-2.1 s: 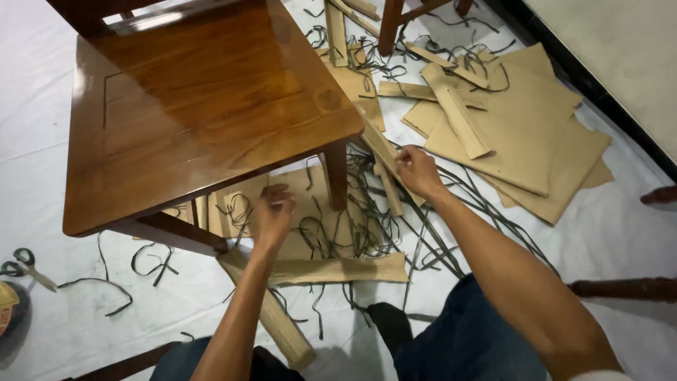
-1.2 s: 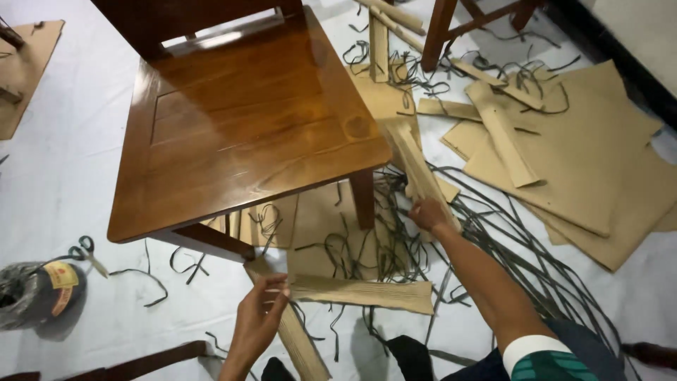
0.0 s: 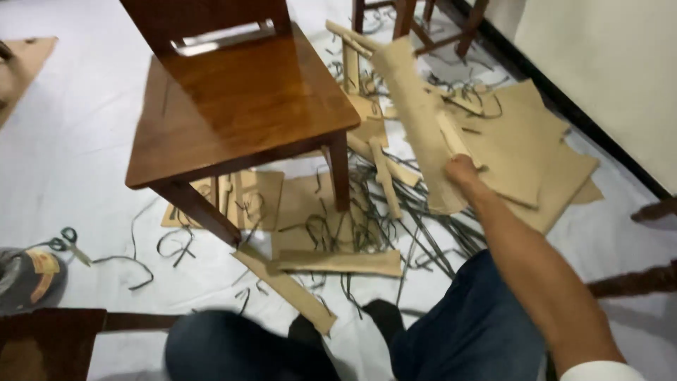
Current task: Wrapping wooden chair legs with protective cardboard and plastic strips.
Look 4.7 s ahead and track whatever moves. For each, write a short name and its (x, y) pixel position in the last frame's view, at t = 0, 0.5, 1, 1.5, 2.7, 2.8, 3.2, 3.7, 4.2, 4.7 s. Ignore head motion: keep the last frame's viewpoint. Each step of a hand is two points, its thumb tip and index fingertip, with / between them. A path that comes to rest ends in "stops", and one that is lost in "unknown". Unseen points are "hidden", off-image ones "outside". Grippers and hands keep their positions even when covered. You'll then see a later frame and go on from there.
wide brown cardboard strip: (421, 123) (379, 204) (337, 184) (336, 174) (339, 170) (339, 168) (335, 165) (337, 183) (334, 179) (338, 176)
dark plastic tying strip: hidden hidden hidden hidden hidden (373, 162) (349, 163) (352, 168) (346, 165) (332, 176)
left hand: outside/(420, 356) (375, 203)/(333, 169) (343, 190)/(321, 179) (327, 178)/(308, 162) (353, 166)/(331, 165) (350, 163)/(329, 162) (341, 165)/(319, 155) (327, 182)/(325, 183) (321, 174)/(312, 170) (324, 177)/(327, 180)
right hand: (448, 165)/(449, 165) (426, 228)/(415, 230) (342, 203)/(339, 190) (345, 170)/(353, 156) (372, 174)/(371, 180) (374, 156)/(373, 157) (345, 162)/(343, 159) (340, 165)/(342, 153) (338, 160)/(350, 146) (351, 178)/(352, 181)

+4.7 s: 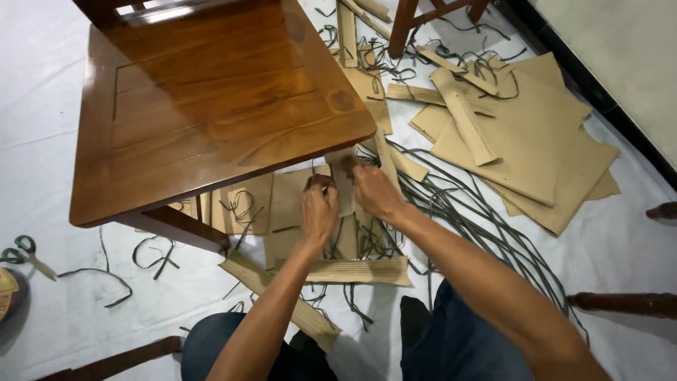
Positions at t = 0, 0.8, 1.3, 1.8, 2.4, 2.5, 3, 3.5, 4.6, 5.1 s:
dark plastic tying strip: (336, 180) (335, 174) (337, 173) (336, 169) (338, 174) (338, 174) (340, 173) (342, 166) (340, 176) (339, 170)
left hand: (329, 185)/(331, 186) (335, 199)/(334, 192) (343, 193)/(341, 188) (330, 180)/(326, 171) (334, 180)/(328, 176) (335, 180)/(328, 177) (335, 185)/(323, 181) (338, 181)/(333, 174) (333, 177)/(337, 173) (331, 176)/(331, 173)
right hand: (358, 180)/(358, 181) (349, 179)/(345, 175) (343, 180)/(337, 174) (344, 177)/(342, 178) (350, 180)/(344, 183) (346, 179)/(345, 182) (353, 183)/(352, 175) (353, 180)/(352, 176) (346, 183)/(348, 177) (354, 178)/(353, 175)

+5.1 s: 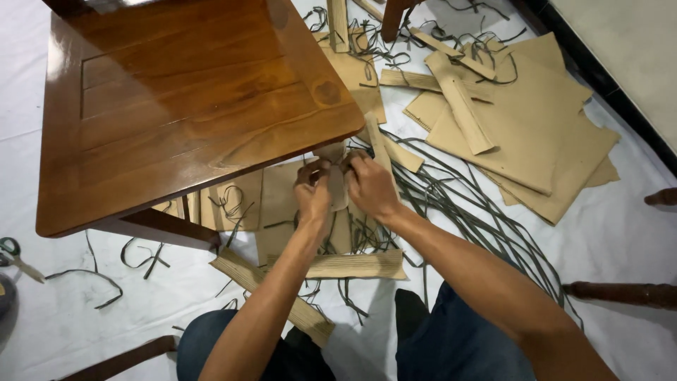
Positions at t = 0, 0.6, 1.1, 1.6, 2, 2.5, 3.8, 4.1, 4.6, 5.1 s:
left hand: (327, 170)/(326, 166) (327, 178)/(327, 172) (333, 171)/(338, 168) (333, 166)/(338, 168) (341, 170)/(330, 169) (341, 167)/(338, 167) (338, 166)/(340, 171) stops

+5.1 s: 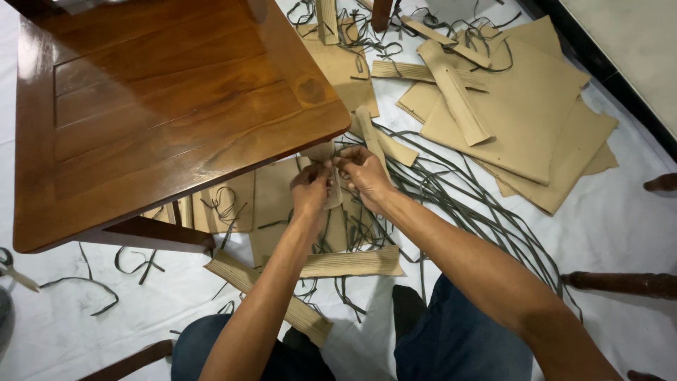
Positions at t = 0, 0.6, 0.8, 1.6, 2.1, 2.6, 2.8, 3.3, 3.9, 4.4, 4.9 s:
dark plastic tying strip: (331, 163) (328, 161) (329, 164) (333, 157) (334, 153) (337, 151) (336, 152) (340, 152) (338, 159) stops
left hand: (328, 164)/(329, 172) (321, 173)/(320, 173) (318, 180)/(316, 177) (322, 169)/(317, 167) (329, 170)/(325, 169) (332, 160)/(323, 165) (333, 159)/(328, 166) (334, 155)/(335, 162) (337, 157)/(332, 157) (334, 157)/(329, 158) (330, 156)/(325, 162)
right hand: (334, 162)/(340, 158) (343, 153)/(343, 155) (344, 149)/(345, 150) (345, 157)/(339, 151) (353, 154)/(343, 147) (354, 158)/(350, 149) (353, 158)/(352, 153) (349, 160)/(351, 160) (341, 166)/(339, 167) (342, 164)/(340, 157) (350, 159)/(349, 156)

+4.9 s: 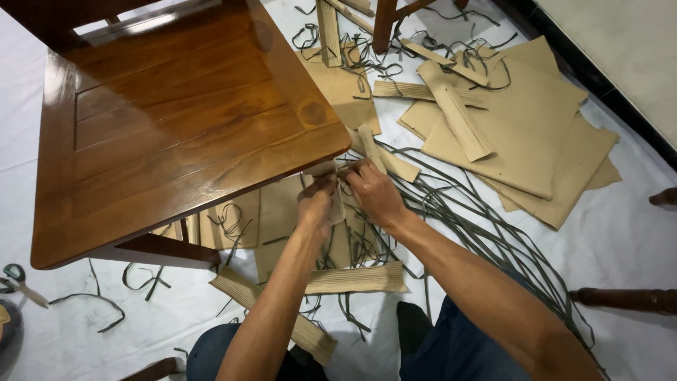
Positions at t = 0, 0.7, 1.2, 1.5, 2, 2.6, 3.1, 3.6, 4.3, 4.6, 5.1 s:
left hand: (330, 175)/(326, 180) (341, 177)/(329, 188) (337, 180)/(335, 186) (338, 177)/(329, 184) (332, 177)/(329, 181) (338, 188)/(334, 187) (329, 181)/(328, 189) (332, 175)/(328, 185) (332, 174)/(333, 179) (332, 175)/(332, 178) (338, 175)/(335, 180)
right hand: (350, 177)/(348, 175) (350, 179)/(348, 169) (344, 180)/(345, 172) (337, 175)/(339, 173) (341, 174)/(341, 172) (341, 161)/(339, 160) (340, 161)/(339, 158) (343, 172)/(337, 167) (347, 182)/(345, 180) (345, 187)/(342, 188) (349, 183)/(339, 178)

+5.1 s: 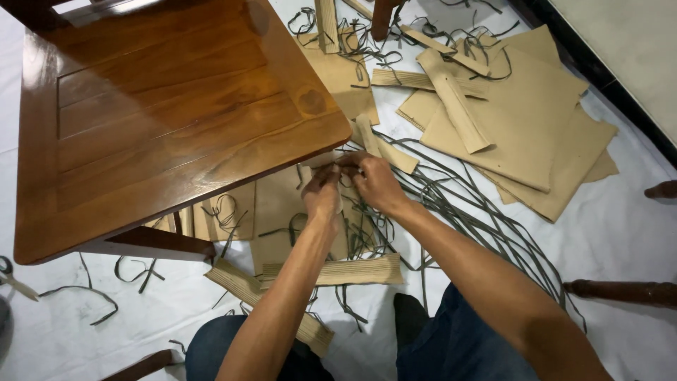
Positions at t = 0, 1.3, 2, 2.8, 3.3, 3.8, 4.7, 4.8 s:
left hand: (337, 163)/(334, 168) (338, 164)/(333, 173) (338, 171)/(339, 174) (336, 174)/(336, 169) (337, 171)/(337, 172) (339, 170)/(337, 178) (328, 168)/(330, 172) (327, 172)/(325, 175)
right hand: (349, 171)/(339, 166) (344, 165)/(339, 159) (349, 171)/(346, 167) (359, 173)/(350, 167) (357, 172)/(351, 158) (344, 173)/(349, 171) (345, 178)/(340, 162) (343, 169)/(337, 163)

